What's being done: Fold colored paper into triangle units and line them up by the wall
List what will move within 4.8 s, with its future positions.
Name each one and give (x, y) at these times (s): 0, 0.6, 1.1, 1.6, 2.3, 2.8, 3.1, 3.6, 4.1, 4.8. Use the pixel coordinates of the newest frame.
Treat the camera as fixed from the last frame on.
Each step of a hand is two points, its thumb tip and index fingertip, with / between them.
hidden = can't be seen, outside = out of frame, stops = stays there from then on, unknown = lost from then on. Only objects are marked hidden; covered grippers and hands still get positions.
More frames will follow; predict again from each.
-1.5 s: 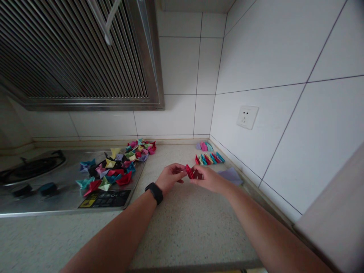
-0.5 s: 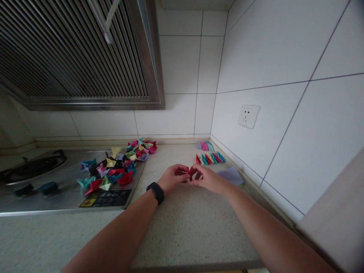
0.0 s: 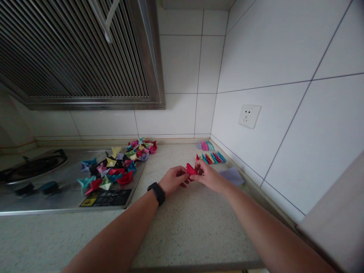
red folded paper unit: (191, 171) (192, 177) (191, 170) (193, 178) (195, 178) (194, 181) (194, 181) (195, 181) (197, 178) (198, 176)
left hand: (192, 175)/(190, 175) (191, 173)/(190, 176) (191, 174)/(188, 175) (195, 181)/(195, 184) (196, 181)/(196, 184) (197, 182)/(197, 186) (197, 184)/(198, 186) (195, 177)/(198, 188) (196, 181)/(196, 189) (195, 182)/(198, 189)
right hand: (191, 177)/(196, 171) (192, 172)/(194, 176) (194, 166)/(195, 172) (192, 170)/(197, 179) (193, 169)/(197, 179) (192, 171)/(195, 181) (192, 171)/(196, 182) (193, 171)/(198, 180) (197, 168)/(200, 178) (199, 166)/(204, 175)

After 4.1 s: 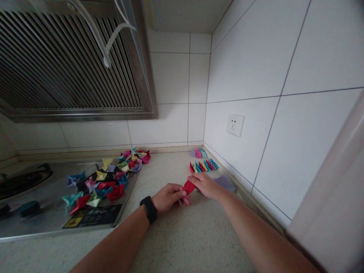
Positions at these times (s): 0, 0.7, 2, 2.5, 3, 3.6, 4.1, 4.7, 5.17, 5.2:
red folded paper unit: (189, 187) (190, 185) (188, 180) (184, 177) (182, 180) (183, 182) (183, 181) (185, 180) (182, 185) (182, 185)
left hand: (188, 191)/(189, 199) (187, 192)/(190, 199) (179, 180)/(185, 188) (183, 185)/(184, 180) (184, 187)/(186, 185) (185, 190)/(189, 187) (184, 188)/(186, 182) (184, 186)/(186, 183) (183, 186)/(186, 187) (183, 185)/(186, 187)
right hand: (188, 177)/(192, 187) (190, 175)/(197, 184) (192, 182)/(188, 181) (189, 179)/(187, 180) (189, 184)/(188, 180) (187, 191)/(185, 181) (187, 189)/(185, 179) (187, 190)/(187, 185) (188, 187)/(188, 184) (188, 187)/(188, 185)

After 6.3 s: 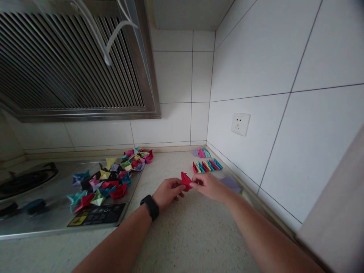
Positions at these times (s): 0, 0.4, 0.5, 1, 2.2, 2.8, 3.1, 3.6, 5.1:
red folded paper unit: (186, 180) (185, 182) (185, 182) (186, 184) (187, 187) (186, 186) (187, 188) (186, 185) (184, 153)
left hand: (186, 186)/(187, 188) (185, 186)/(186, 189) (185, 187)/(186, 189) (186, 188)/(185, 190) (184, 181)/(183, 185) (181, 180)/(181, 184) (183, 182)/(182, 185) (181, 179)/(180, 183) (182, 154)/(183, 156)
right hand: (191, 185)/(193, 188) (191, 185)/(193, 188) (191, 185)/(193, 188) (189, 185)/(189, 186) (188, 190)/(191, 193) (188, 192)/(189, 196) (189, 194)/(191, 200) (188, 193)/(191, 196) (193, 177)/(195, 184)

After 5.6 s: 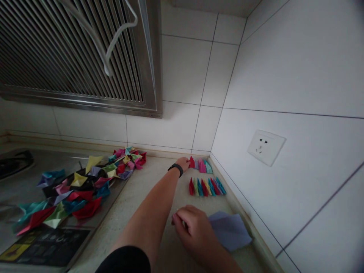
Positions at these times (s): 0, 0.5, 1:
left hand: (192, 163)/(191, 164) (195, 165)/(193, 166) (197, 173)/(195, 165)
right hand: (177, 217)/(178, 228) (174, 224)/(179, 234) (173, 226)/(179, 236)

